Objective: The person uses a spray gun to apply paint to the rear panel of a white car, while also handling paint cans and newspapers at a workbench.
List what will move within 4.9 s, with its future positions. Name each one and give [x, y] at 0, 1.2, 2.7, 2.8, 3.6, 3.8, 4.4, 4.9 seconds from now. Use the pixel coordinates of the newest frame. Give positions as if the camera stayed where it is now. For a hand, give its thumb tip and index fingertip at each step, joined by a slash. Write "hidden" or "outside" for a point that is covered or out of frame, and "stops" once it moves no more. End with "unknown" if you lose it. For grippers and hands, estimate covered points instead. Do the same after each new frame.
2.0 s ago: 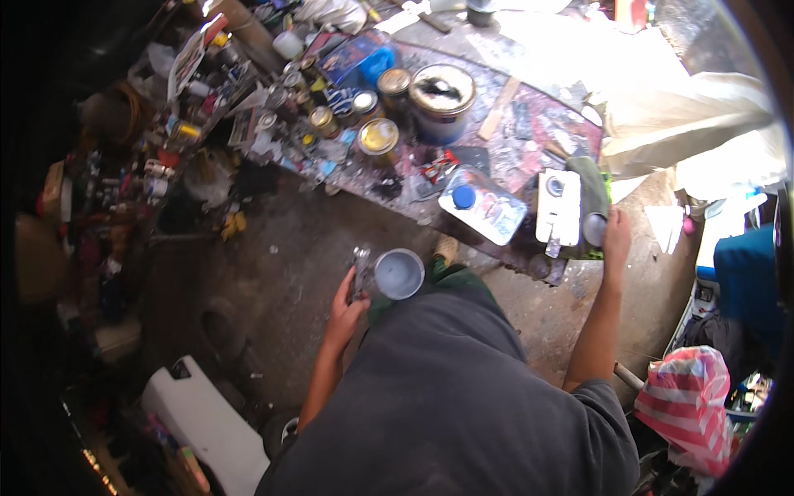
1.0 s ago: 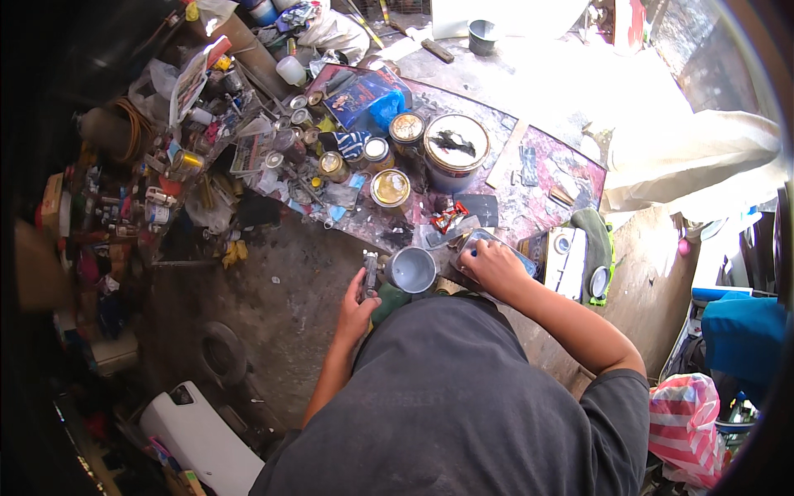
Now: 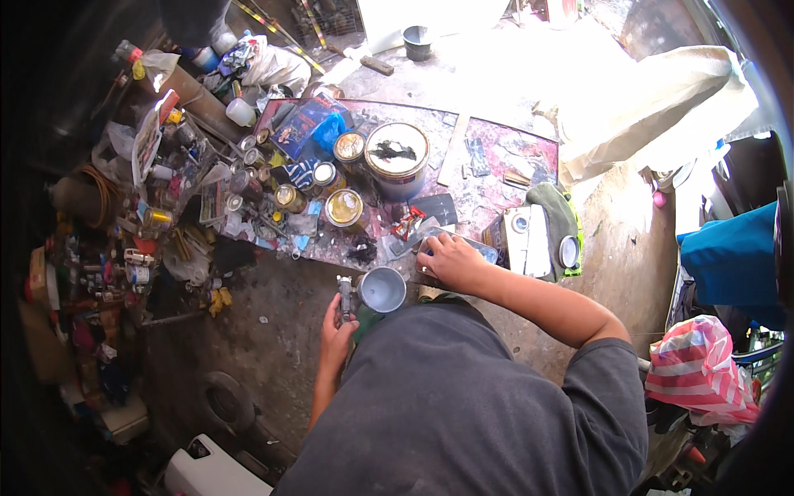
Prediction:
spray gun with metal cup: [368, 291] [368, 287] [378, 258] [377, 256] [354, 247] [348, 248] [323, 247] [317, 250]
blue rectangular thinner can: [464, 253] [464, 253] [448, 260] [449, 259] [426, 254] [419, 254] stops
left hand: [354, 323]/[340, 295] [352, 319]/[340, 289] [365, 289]/[340, 259] [366, 287]/[340, 256] [349, 270]/[326, 232] [341, 270]/[320, 233] [315, 270]/[300, 236] [307, 272]/[291, 242]
right hand: [428, 268]/[428, 257] [424, 260]/[435, 250] [461, 289]/[465, 242] [461, 289]/[463, 243] [437, 282]/[422, 233] [428, 279]/[411, 232] [393, 267]/[375, 233] [372, 260]/[360, 231]

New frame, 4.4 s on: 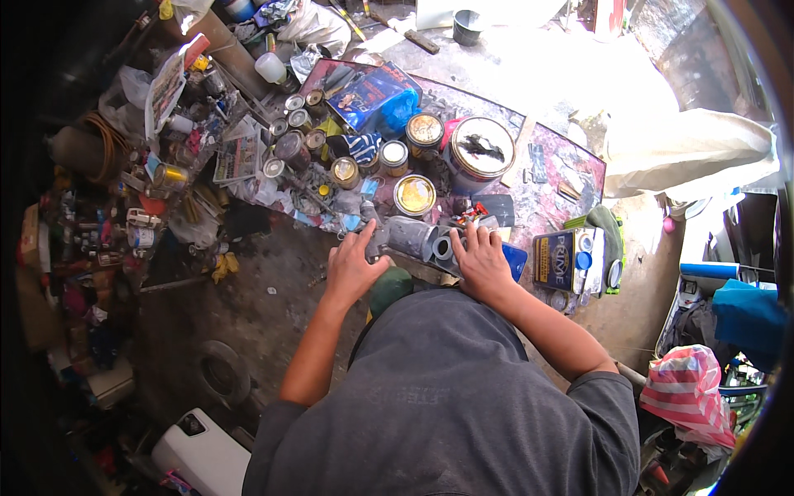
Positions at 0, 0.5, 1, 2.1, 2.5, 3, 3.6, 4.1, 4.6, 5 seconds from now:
spray gun with metal cup: [397, 237] [384, 237] [380, 245] [421, 242] [369, 259] [307, 368] [311, 418] [320, 436] stops
blue rectangular thinner can: [484, 255] [481, 253] [481, 254] [517, 257] [512, 252] [517, 246] [518, 245] [519, 238] stops
left hand: [384, 261]/[370, 220] [370, 260]/[354, 224] [368, 268]/[349, 234] [413, 278]/[394, 252] [385, 297]/[361, 276] [325, 371]/[318, 370] [325, 414]/[325, 414] [332, 432]/[333, 431] stops
right hand: [467, 267]/[457, 229] [443, 255]/[435, 223] [438, 254]/[436, 229] [504, 282]/[522, 232] [503, 271]/[521, 229] [507, 246]/[525, 210] [507, 234]/[528, 198] [507, 229]/[530, 192] stops

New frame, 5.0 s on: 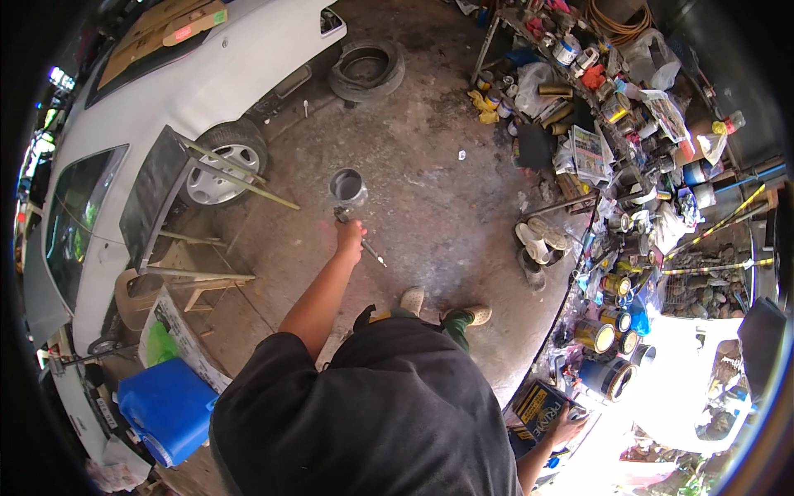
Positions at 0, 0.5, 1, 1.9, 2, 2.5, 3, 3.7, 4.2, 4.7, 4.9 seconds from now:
spray gun with metal cup: [346, 198] [366, 211] [348, 205] [347, 193] [345, 190] [337, 188] [352, 197] [361, 195] [361, 178] [369, 177] [377, 175]
left hand: [361, 221]/[354, 219] [374, 228]/[369, 228] [359, 224]/[353, 225] [353, 213]/[341, 208] [351, 212]/[336, 207] [343, 209]/[329, 201] [355, 212]/[335, 200] [368, 216]/[364, 212] [364, 203]/[355, 194] [371, 202]/[360, 192] [375, 197]/[362, 183]

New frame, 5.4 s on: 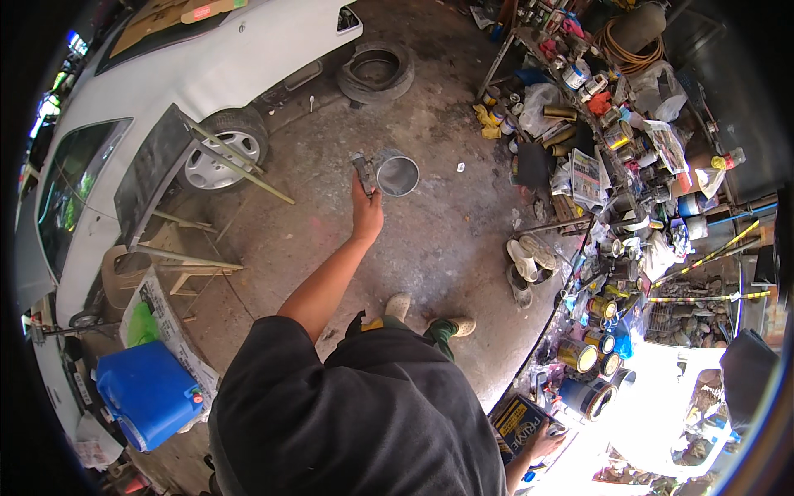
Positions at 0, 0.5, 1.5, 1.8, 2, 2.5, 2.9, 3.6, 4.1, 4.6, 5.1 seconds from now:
spray gun with metal cup: [386, 176] [359, 191] [530, 146] [631, 179] [660, 218] [667, 262] [669, 238] [665, 204] [666, 191] [668, 173] [684, 162]
blue rectangular thinner can: [524, 427] [521, 428] hidden hidden hidden hidden hidden hidden hidden [554, 415] [554, 415]
newspaper sheet with colour photos: [666, 146] [666, 146] [666, 146] [666, 146] [666, 146] [667, 142] [679, 150] [641, 50] [636, 58] [663, 77] [663, 77]
left hand: [378, 187]/[357, 168] [361, 210]/[349, 200] [521, 157]/[517, 168] [624, 189]/[618, 196] [650, 219]/[646, 214] [646, 155]/[652, 149] [664, 127]/[662, 128] [598, 41]/[594, 39] [610, 63]/[614, 58] [658, 168]/[658, 177] [678, 160]/[674, 163]
right hand: [547, 419]/[568, 432] [543, 421]/[563, 434] [567, 247]/[570, 240] [610, 202]/[631, 195] [634, 213]/[651, 217] [643, 238]/[652, 248] [644, 211]/[649, 222] [643, 187]/[649, 192] [645, 179]/[656, 182] [653, 161]/[667, 169] [584, 219]/[589, 230]

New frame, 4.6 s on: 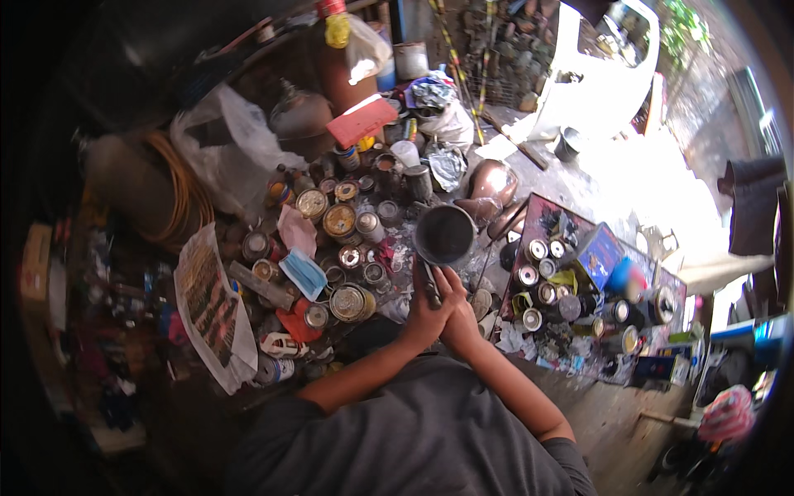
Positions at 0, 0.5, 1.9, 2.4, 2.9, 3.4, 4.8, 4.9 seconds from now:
spray gun with metal cup: [439, 247] [370, 140] [380, 125] [379, 128] [376, 129] [375, 123] [378, 131] [378, 130]
left hand: [441, 287]/[445, 267] [370, 158]/[375, 164] [374, 139]/[373, 150] [375, 139]/[374, 150] [375, 141]/[374, 154] [367, 134]/[363, 149] [375, 146]/[375, 158] [378, 147]/[377, 158]
right hand: [433, 305]/[441, 264] [511, 389]/[519, 375] [472, 438]/[475, 433] [478, 428]/[476, 424] outside outside/[539, 486] [504, 423]/[510, 409] [486, 435]/[491, 425]

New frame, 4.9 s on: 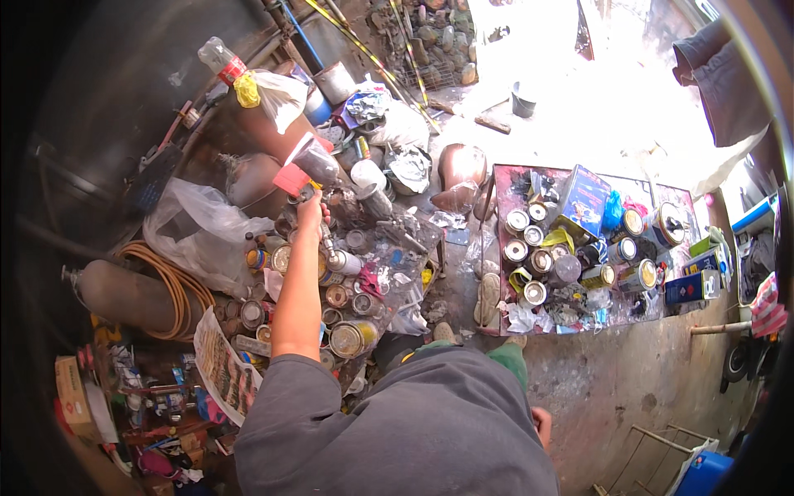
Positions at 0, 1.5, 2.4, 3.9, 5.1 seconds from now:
spray gun with metal cup: [313, 171] [344, 186] [307, 184] [300, 198] [269, 206]
left hand: [319, 187]/[322, 198] [350, 208]/[348, 206] [322, 198]/[327, 200] [282, 212]/[283, 186] [280, 226]/[292, 220]
right hand: [526, 421]/[528, 409] [537, 412]/[549, 399] [535, 426]/[540, 402] [532, 429]/[535, 406] [527, 443]/[535, 433]

